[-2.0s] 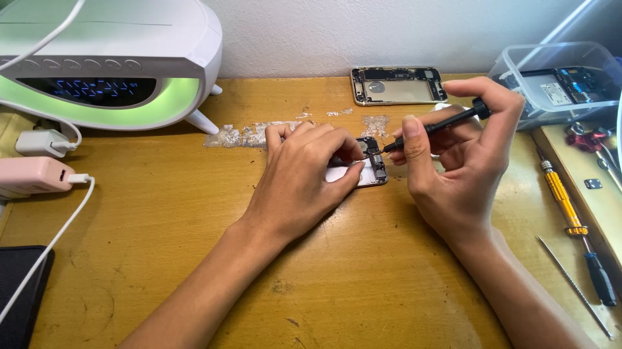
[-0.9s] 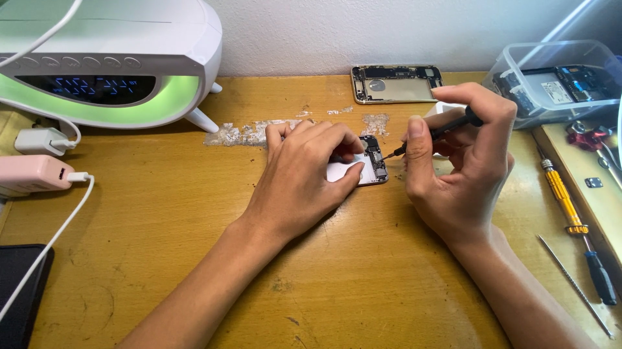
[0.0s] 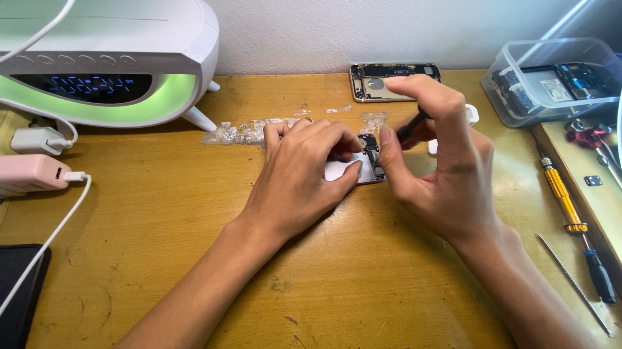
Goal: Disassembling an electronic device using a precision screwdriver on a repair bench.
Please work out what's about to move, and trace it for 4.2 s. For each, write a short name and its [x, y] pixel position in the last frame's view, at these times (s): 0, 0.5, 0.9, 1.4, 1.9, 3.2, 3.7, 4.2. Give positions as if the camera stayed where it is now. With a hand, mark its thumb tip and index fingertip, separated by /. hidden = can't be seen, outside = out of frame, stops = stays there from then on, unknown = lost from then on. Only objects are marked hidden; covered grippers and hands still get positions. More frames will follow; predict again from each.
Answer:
black precision screwdriver: [409, 128] [416, 123] [422, 122] [417, 123] [443, 114] [435, 125] stops
right hand: [385, 128]/[397, 88] [378, 125]/[408, 88] [402, 123]/[418, 88] [401, 127]/[409, 82] [418, 101]/[464, 94] [407, 113]/[452, 98] [405, 115]/[448, 97] [414, 112]/[452, 90]

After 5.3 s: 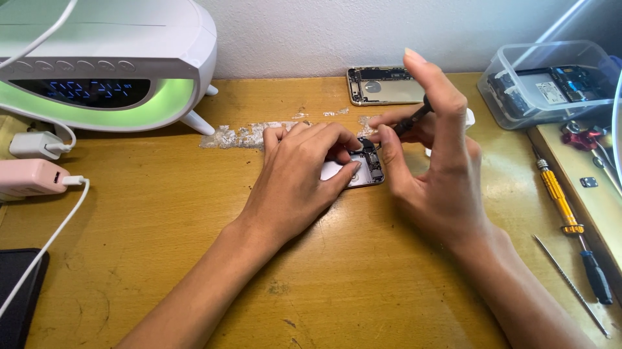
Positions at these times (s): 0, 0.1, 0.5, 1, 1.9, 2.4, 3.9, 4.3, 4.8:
black precision screwdriver: [405, 125] [402, 125] [408, 121] [409, 115] [432, 107] [433, 107] [425, 118] stops
right hand: [382, 127]/[415, 63] [376, 125]/[404, 69] [376, 124]/[404, 74] [380, 120]/[434, 62] [405, 108]/[462, 65] [407, 108]/[463, 66] [398, 117]/[459, 70] [391, 121]/[455, 66] [391, 121]/[456, 67]

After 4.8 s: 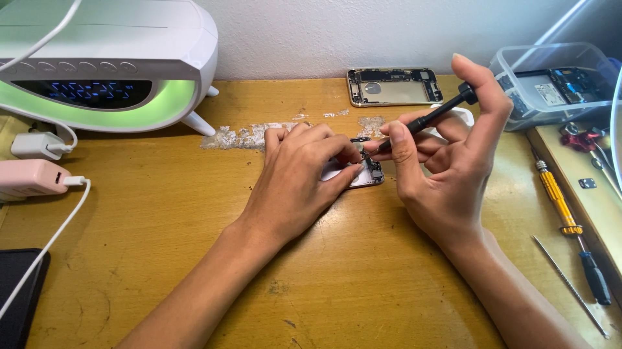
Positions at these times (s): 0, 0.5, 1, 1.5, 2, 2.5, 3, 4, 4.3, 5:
black precision screwdriver: [421, 123] [415, 126] [418, 126] [415, 126] [426, 128] [419, 129] [404, 138] [407, 140] [403, 142] [421, 132]
right hand: [390, 123]/[454, 69] [386, 129]/[446, 73] [388, 127]/[450, 72] [385, 129]/[447, 75] [400, 121]/[455, 73] [391, 125]/[439, 73] [368, 136]/[415, 87] [374, 134]/[411, 98] [371, 136]/[404, 101] [390, 127]/[438, 89]

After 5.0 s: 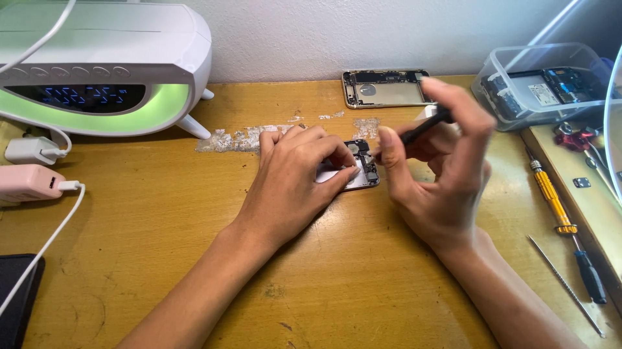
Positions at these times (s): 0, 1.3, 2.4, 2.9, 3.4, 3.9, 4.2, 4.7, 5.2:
black precision screwdriver: [414, 134] [414, 134] [417, 138] [410, 141] [406, 140] [397, 151] [410, 143] [414, 136] [408, 139]
right hand: [383, 129]/[430, 90] [381, 130]/[437, 96] [388, 128]/[429, 91] [383, 132]/[418, 94] [386, 135]/[404, 96] [377, 141]/[395, 114] [383, 134]/[423, 95] [376, 135]/[439, 95] [371, 140]/[429, 103]

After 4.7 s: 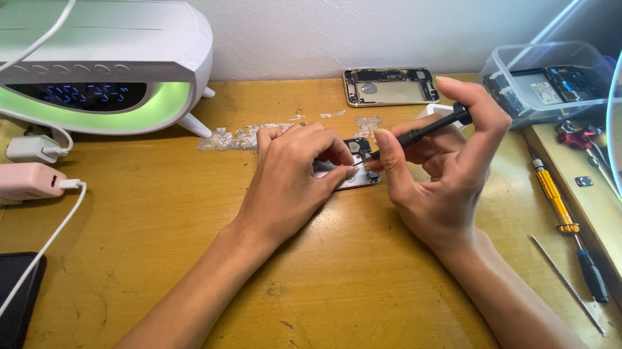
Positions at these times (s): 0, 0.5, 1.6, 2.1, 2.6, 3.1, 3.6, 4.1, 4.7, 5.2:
right hand: [378, 133]/[441, 93] [372, 139]/[431, 102] [397, 119]/[446, 84] [393, 121]/[436, 86] [391, 122]/[433, 86] [391, 122]/[434, 87] [392, 122]/[437, 88] [393, 120]/[434, 89] [386, 126]/[427, 92] [384, 126]/[424, 92]

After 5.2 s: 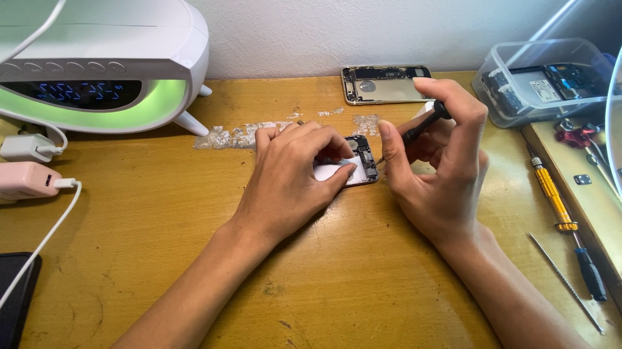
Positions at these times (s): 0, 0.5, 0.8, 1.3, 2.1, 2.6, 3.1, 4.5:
black precision screwdriver: [412, 134] [406, 132] [403, 133] [416, 126] hidden hidden [409, 126] [430, 122]
opened smartphone with logic board: [328, 168] [328, 168] [328, 168] [328, 168] [319, 167] [319, 160] [302, 150] [336, 157]
white plastic phone stand: [428, 112] [428, 112] [428, 112] [428, 112] [436, 126] [436, 111] hidden [335, 132]
left hand: [351, 169]/[344, 165] [352, 170]/[345, 165] [351, 170]/[345, 164] [352, 169]/[345, 166] [290, 192]/[272, 146] [293, 190]/[235, 154] [267, 161]/[226, 156] [298, 166]/[286, 153]
right hand: [383, 124]/[423, 89] [387, 124]/[408, 91] [389, 133]/[402, 91] [387, 121]/[444, 66] [441, 143]/[449, 111] [440, 135]/[451, 98] [376, 170]/[375, 132] [391, 143]/[390, 146]

